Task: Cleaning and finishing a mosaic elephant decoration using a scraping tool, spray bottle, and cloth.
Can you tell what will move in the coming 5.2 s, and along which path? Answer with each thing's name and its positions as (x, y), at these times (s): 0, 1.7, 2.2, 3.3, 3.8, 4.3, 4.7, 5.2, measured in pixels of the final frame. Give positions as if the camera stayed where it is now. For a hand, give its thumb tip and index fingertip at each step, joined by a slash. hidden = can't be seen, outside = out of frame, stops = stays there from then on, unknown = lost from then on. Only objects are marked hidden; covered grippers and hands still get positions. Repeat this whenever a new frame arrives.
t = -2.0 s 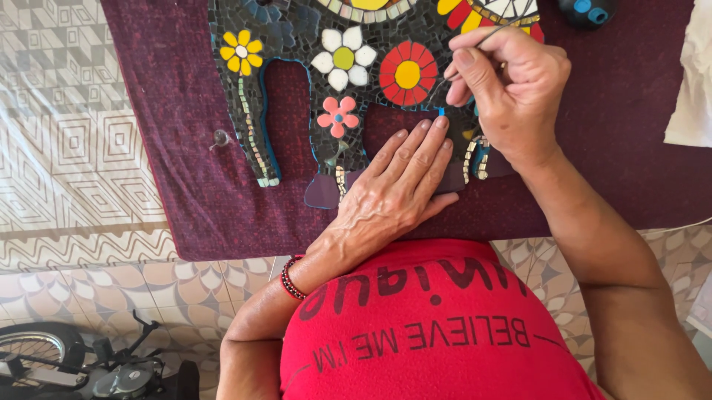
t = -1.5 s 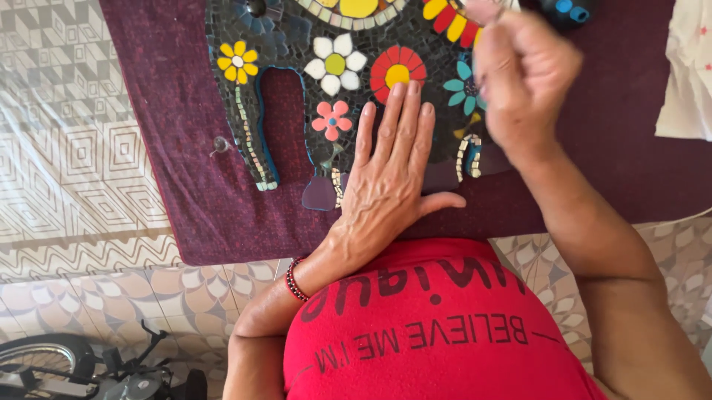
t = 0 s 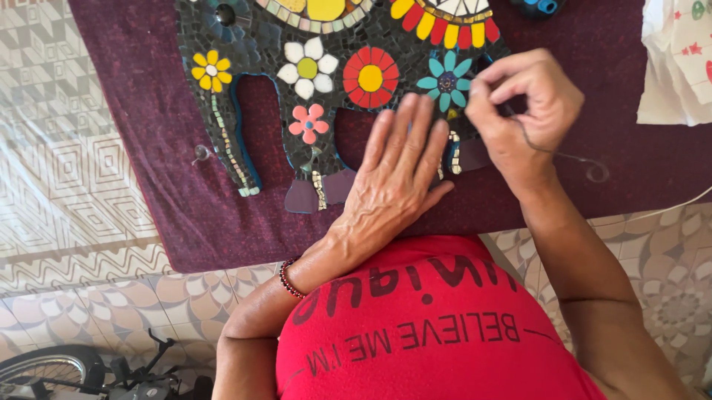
clear spray bottle: hidden hidden (500, 241) (519, 188) (469, 216) (468, 181) (426, 154) (362, 103)
small black and blue gadget: (537, 7) (537, 7) (537, 7) (537, 7) outside outside outside outside
left hand: (452, 180)/(443, 123) outside (526, 284)/(559, 216) (363, 220)/(392, 205) (486, 3)/(501, 6) unknown
right hand: (475, 73)/(495, 103) outside (464, 247)/(447, 200) (489, 168)/(484, 147) (440, 209)/(430, 175) (442, 157)/(431, 116) (395, 130)/(385, 106) (318, 74)/(312, 61)

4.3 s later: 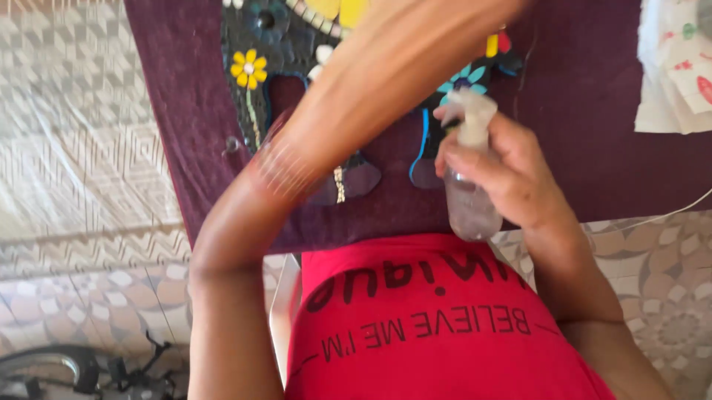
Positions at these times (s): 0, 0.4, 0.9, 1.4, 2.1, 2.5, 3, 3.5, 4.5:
clear spray bottle: (472, 178) (433, 151) (376, 105) (478, 81) (438, 196) (380, 196) (409, 170) (353, 107) (542, 183)
right hand: (449, 155)/(439, 120) (408, 128)/(399, 108) (341, 78)/(335, 67) (460, 41)/(455, 20) (396, 188)/(386, 173) (335, 194)/(338, 185) (366, 159)/(352, 148) (307, 98)/(306, 87) (517, 165)/(513, 156)

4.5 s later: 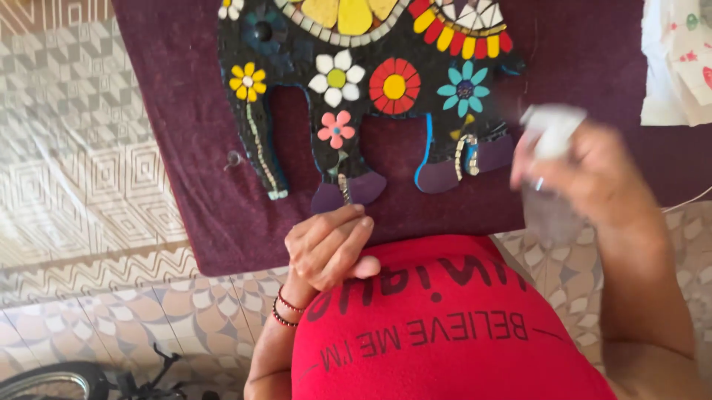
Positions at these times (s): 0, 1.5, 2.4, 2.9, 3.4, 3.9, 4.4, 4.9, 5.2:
clear spray bottle: (551, 178) (438, 213) (542, 141) (550, 45) outside stops
white cloth: hidden hidden hidden hidden hidden hidden hidden (464, 80) (438, 90)
left hand: (377, 267)/(370, 226) (375, 263)/(368, 227) (375, 261)/(370, 225) (468, 133)/(469, 122) outside outside outside (445, 76)/(432, 72) (409, 88)/(405, 85)
right hand: (523, 160)/(519, 151) (403, 214)/(400, 197) (517, 125)/(513, 112) unknown

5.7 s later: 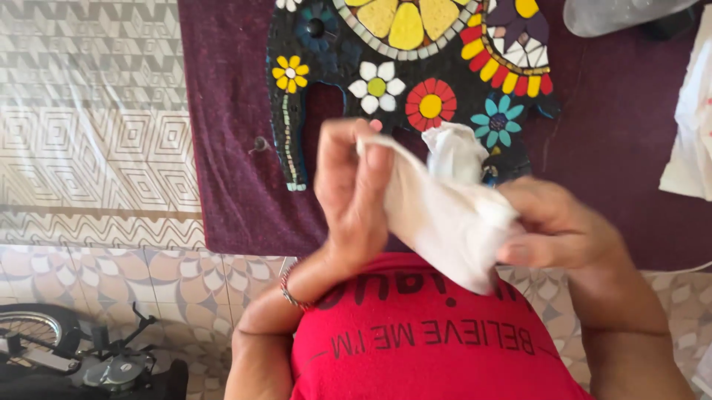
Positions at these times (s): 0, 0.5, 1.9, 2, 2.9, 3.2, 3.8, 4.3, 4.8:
white cloth: (447, 211) (541, 286) (396, 101) (400, 113) (373, 107) (370, 124) (361, 128) (370, 110) (451, 178)
right hand: (508, 264)/(485, 233) (654, 254)/(645, 183) (402, 103)/(410, 112) (403, 116)/(410, 115) (379, 111)/(382, 103) (373, 124)/(384, 119) (373, 125)/(358, 112) (381, 119)/(350, 95) (407, 175)/(377, 150)

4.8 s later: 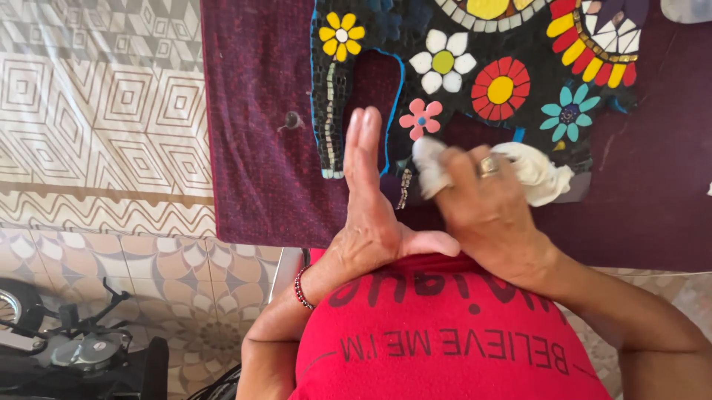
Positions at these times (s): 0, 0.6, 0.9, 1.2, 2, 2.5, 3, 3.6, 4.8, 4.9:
white cloth: (523, 173) (537, 160) (435, 124) (489, 142) (600, 186) (542, 187) (537, 189) (530, 189) (488, 186) (489, 180)
left hand: (457, 252)/(368, 127) (446, 246)/(339, 127) (442, 248)/(331, 131) (438, 237)/(346, 136) (480, 195)/(489, 193) (359, 216)/(343, 203) (415, 203)/(374, 170) (345, 228)/(320, 209) (354, 225)/(302, 220) (355, 225)/(302, 227)
right hand: (466, 166)/(435, 134) (451, 144)/(428, 112) (434, 123)/(418, 89) (469, 166)/(451, 129) outside/(686, 125) (465, 197)/(438, 177) (447, 186)/(446, 176) (448, 209)/(432, 198) (388, 207)/(404, 209) (387, 189)/(380, 172)

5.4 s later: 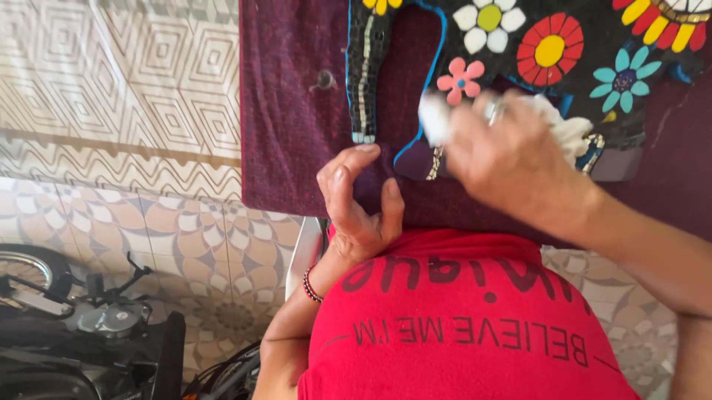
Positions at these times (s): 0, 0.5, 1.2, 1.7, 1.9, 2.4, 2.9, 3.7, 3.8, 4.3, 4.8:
white cloth: (551, 128) (552, 122) (444, 117) (522, 139) (452, 97) (513, 87) (598, 65) (534, 153) (531, 113) (370, 90) (370, 105)
left hand: (388, 183)/(343, 174) (387, 182)/(345, 175) (385, 182)/(342, 180) (384, 181)/(342, 179) (384, 179)/(339, 176) (424, 166)/(417, 137) (524, 168)/(511, 151) (495, 133)/(476, 126) (493, 141)/(497, 132) (485, 262)/(466, 243) (249, 147)/(258, 68)
right hand: (445, 123)/(433, 95) (459, 131)/(434, 121) (453, 106)/(461, 102) (440, 61)/(483, 53) (456, 89)/(451, 68) (534, 71)/(506, 33) (562, 129)/(597, 43) (542, 179)/(522, 153) (531, 115)/(505, 79) (403, 78)/(377, 61) (398, 85)/(366, 90)

